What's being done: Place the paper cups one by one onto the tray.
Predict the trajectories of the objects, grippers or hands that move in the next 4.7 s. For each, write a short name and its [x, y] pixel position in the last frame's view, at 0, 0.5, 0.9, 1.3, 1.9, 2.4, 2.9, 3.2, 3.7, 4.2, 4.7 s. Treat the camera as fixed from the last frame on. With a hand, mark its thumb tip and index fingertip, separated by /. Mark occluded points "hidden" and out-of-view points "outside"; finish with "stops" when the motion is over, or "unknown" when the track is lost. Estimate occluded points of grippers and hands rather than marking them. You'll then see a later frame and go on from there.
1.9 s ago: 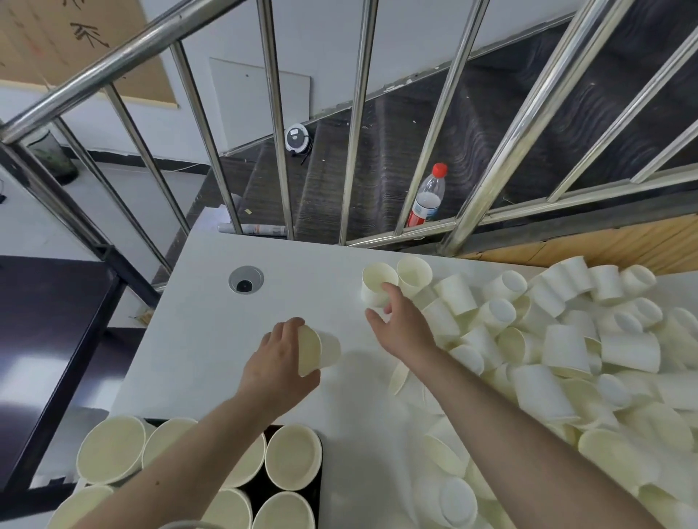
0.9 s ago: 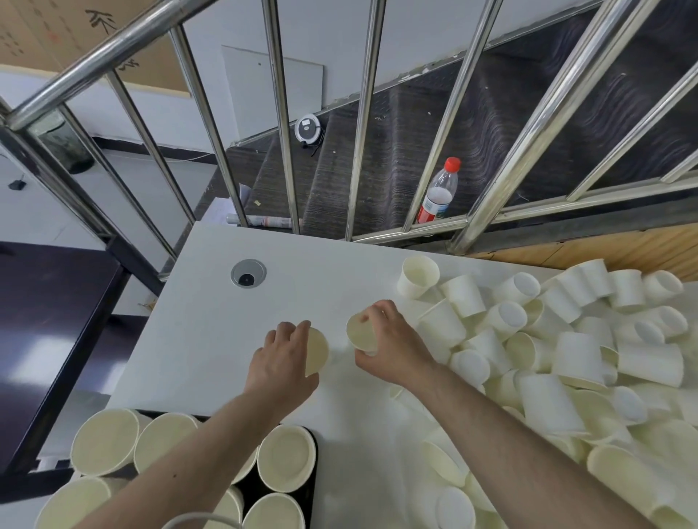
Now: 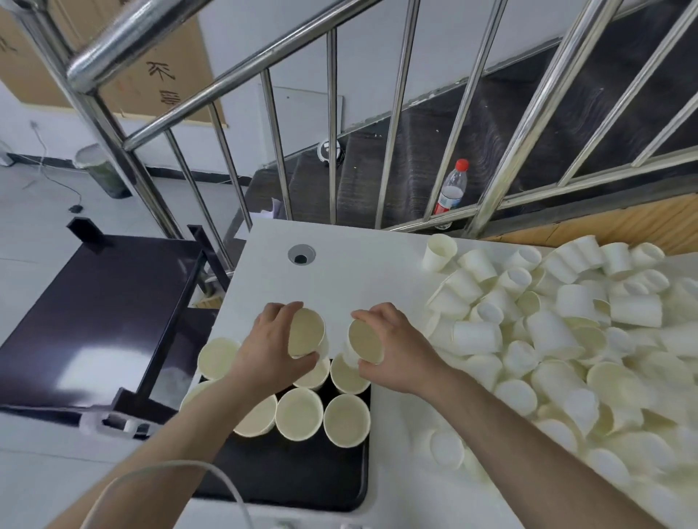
white paper cup: [306, 334] [310, 355] [311, 364] [313, 365] stops
white paper cup: [363, 340] [348, 366] stops
white paper cup: [440, 252] [440, 252] [440, 252] [440, 252] [440, 252] [440, 252] [426, 248] [378, 294] [365, 314] [372, 313] [376, 317]
left hand: [317, 350]/[300, 297] [311, 371]/[310, 319] [323, 375]/[315, 327] [322, 374]/[318, 332] [340, 319]/[333, 290] [368, 305]/[363, 279] [365, 294]/[361, 269] [358, 312]/[349, 275] [348, 322]/[345, 284] [373, 325]/[371, 283] [375, 327]/[382, 293]
right hand: [360, 356]/[353, 307] [343, 381]/[339, 332] [340, 383]/[346, 340] [343, 382]/[349, 349] [386, 319]/[396, 293] [439, 261]/[448, 247] [418, 254]/[426, 235] [371, 308]/[369, 265] [368, 333]/[363, 285] [466, 344]/[468, 310] [476, 344]/[471, 313]

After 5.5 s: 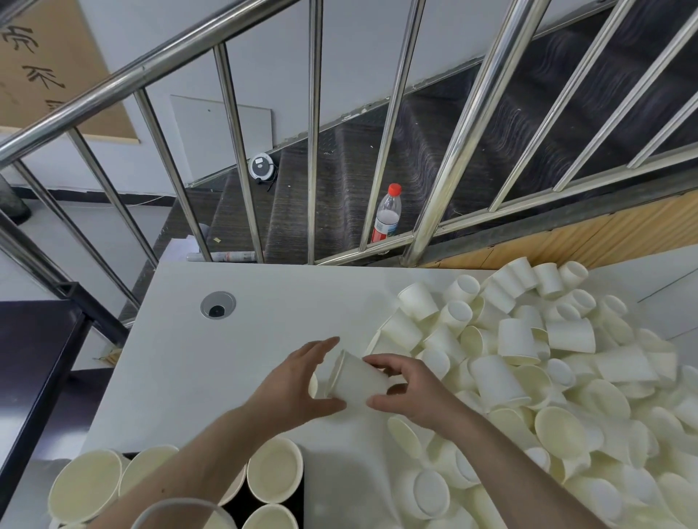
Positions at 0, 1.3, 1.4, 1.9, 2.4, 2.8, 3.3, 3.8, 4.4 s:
white paper cup: [318, 384] [297, 384] [294, 379] [253, 401] [198, 503] outside [224, 521] [228, 519] outside
white paper cup: [358, 381] [334, 392] [334, 392] [329, 393] [286, 498] outside [272, 527] stops
left hand: [347, 401]/[340, 333] [295, 398]/[300, 347] [293, 396]/[295, 343] [256, 424]/[248, 356] outside/[190, 467] outside/[197, 501] outside/[221, 498] outside/[229, 498] [262, 465]/[268, 418]
right hand: [365, 402]/[362, 360] [339, 409]/[326, 356] [336, 412]/[323, 359] [321, 417]/[309, 360] outside/[253, 467] outside/[240, 507] outside/[248, 501] outside/[251, 499] [345, 444]/[350, 396]

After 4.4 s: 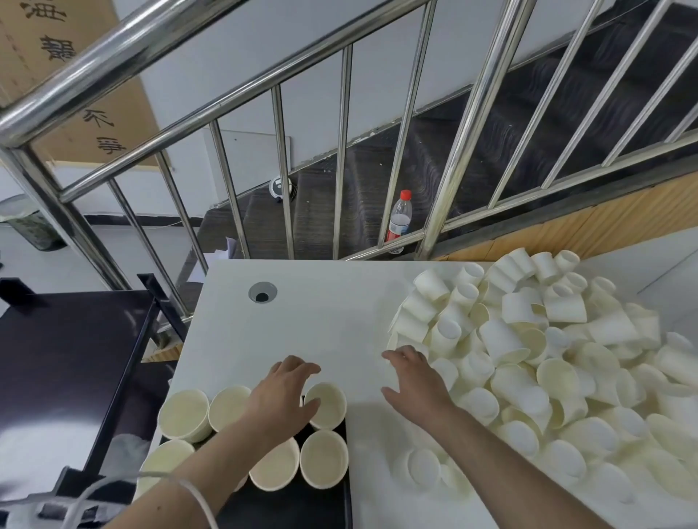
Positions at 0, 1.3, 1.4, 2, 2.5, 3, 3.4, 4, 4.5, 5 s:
white paper cup: [407, 348] [367, 373] [366, 376] [344, 360] [345, 360] [344, 358] [345, 355] [280, 363] [168, 427] [178, 449]
white paper cup: [409, 325] [409, 325] [409, 325] [403, 324] [389, 339] [378, 349] [377, 348] [347, 356] [255, 430] [228, 446]
left hand: [320, 389]/[321, 358] [363, 375]/[360, 336] [369, 378]/[368, 336] [351, 361]/[345, 325] [352, 361]/[347, 325] [350, 360]/[345, 322] [353, 356]/[348, 320] [284, 383]/[277, 336] [166, 463]/[152, 401] [170, 480]/[162, 416]
right hand: [382, 382]/[382, 347] [373, 381]/[371, 350] [373, 383]/[370, 351] [409, 331]/[405, 299] [391, 343]/[383, 311] [376, 359]/[373, 318] [376, 354]/[370, 319] [339, 375]/[337, 326] [234, 464]/[231, 401] [210, 485]/[201, 425]

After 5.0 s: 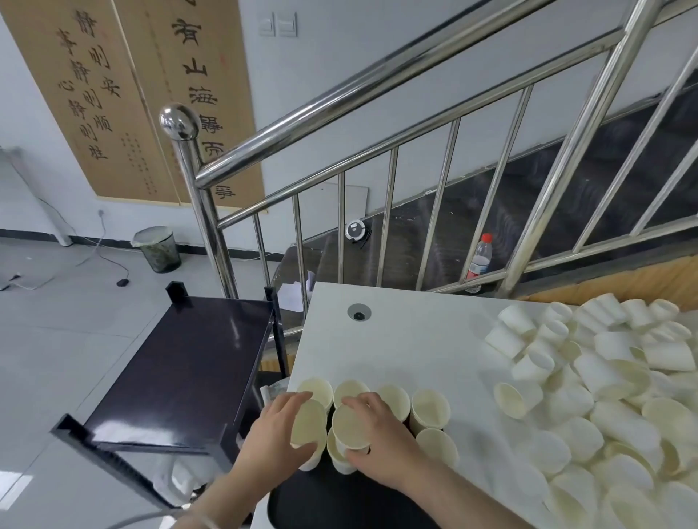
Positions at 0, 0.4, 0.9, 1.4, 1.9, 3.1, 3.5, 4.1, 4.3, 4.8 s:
white paper cup: [351, 428] [345, 438] [345, 442] [344, 442] [336, 436] stops
white paper cup: [517, 398] [517, 398] [517, 398] [517, 398] [517, 398] [483, 398] [463, 385] [440, 379] stops
white paper cup: [533, 366] [533, 366] [533, 366] [533, 366] [533, 366] [533, 366] [533, 366] [528, 369] [525, 370] [515, 371]
left hand: [319, 439]/[312, 387] [314, 446]/[308, 394] [311, 449]/[308, 401] [320, 429]/[317, 393] [382, 395]/[383, 370] [479, 391]/[467, 355] [482, 387]/[471, 347] [453, 382]/[446, 346] [449, 380]/[442, 345] [467, 377]/[451, 340]
right hand: [348, 450]/[339, 400] [344, 456]/[338, 405] [346, 453]/[338, 409] [346, 453]/[339, 415] [428, 400]/[426, 370] [494, 383]/[500, 371] [482, 372]/[477, 369] [525, 363]/[526, 343] [523, 363]/[524, 348] [520, 360]/[520, 346]

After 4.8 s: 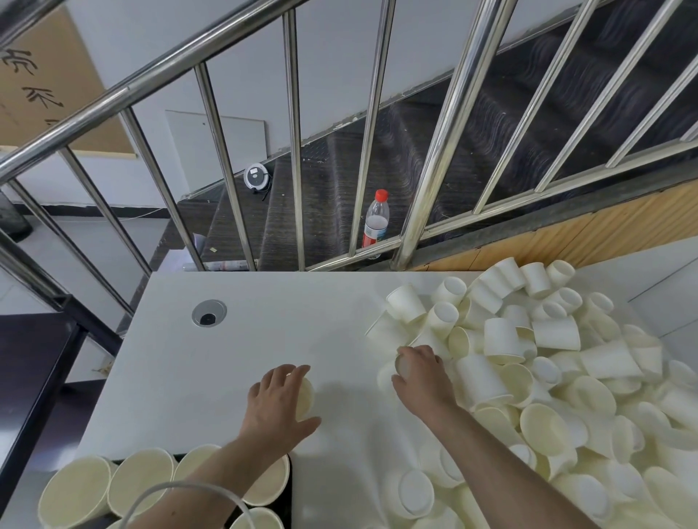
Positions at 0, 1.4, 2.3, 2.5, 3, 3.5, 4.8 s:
white paper cup: [302, 398] [303, 399] [280, 407] [235, 445] outside outside outside
white paper cup: [396, 374] [358, 400] [351, 392] [339, 402] [271, 500] [267, 512] [270, 517]
left hand: [322, 411]/[308, 359] [311, 413]/[308, 364] [293, 421]/[286, 364] [253, 457]/[244, 391] outside/[176, 481] outside/[197, 494] outside/[208, 494]
right hand: [395, 371]/[399, 348] [374, 399]/[364, 383] [343, 411]/[347, 362] [324, 432]/[330, 376] outside/[229, 486] outside/[227, 498] outside/[238, 497]

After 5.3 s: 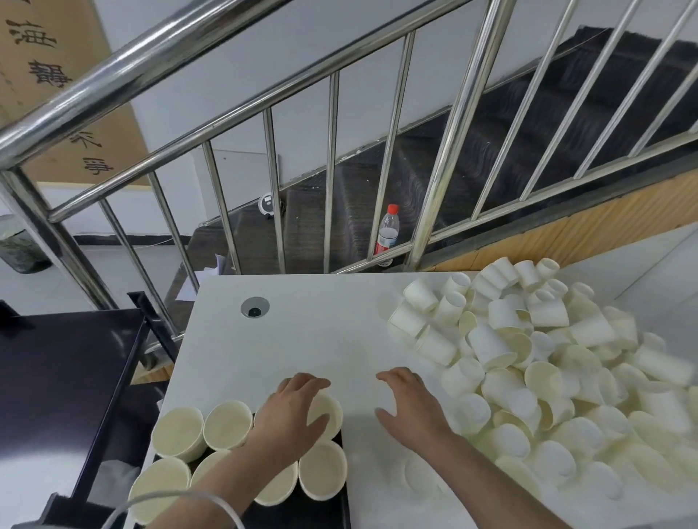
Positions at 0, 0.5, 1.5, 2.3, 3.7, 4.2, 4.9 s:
white paper cup: [436, 346] [433, 337] [368, 400] [368, 358] [358, 354] [356, 353] [357, 347]
white paper cup: [408, 320] [408, 320] [408, 320] [408, 320] [398, 331] [390, 343] [394, 348]
left hand: [327, 410]/[331, 374] [361, 370]/[360, 345] [376, 377]/[373, 340] [366, 363]/[366, 361] [363, 363]/[362, 330] [363, 362]/[359, 328] [363, 355]/[356, 324]
right hand: [375, 401]/[375, 367] [432, 352]/[434, 323] [384, 380]/[379, 349] [377, 383]/[377, 357] [406, 338]/[398, 306] [391, 354]/[402, 348] [391, 354]/[382, 325]

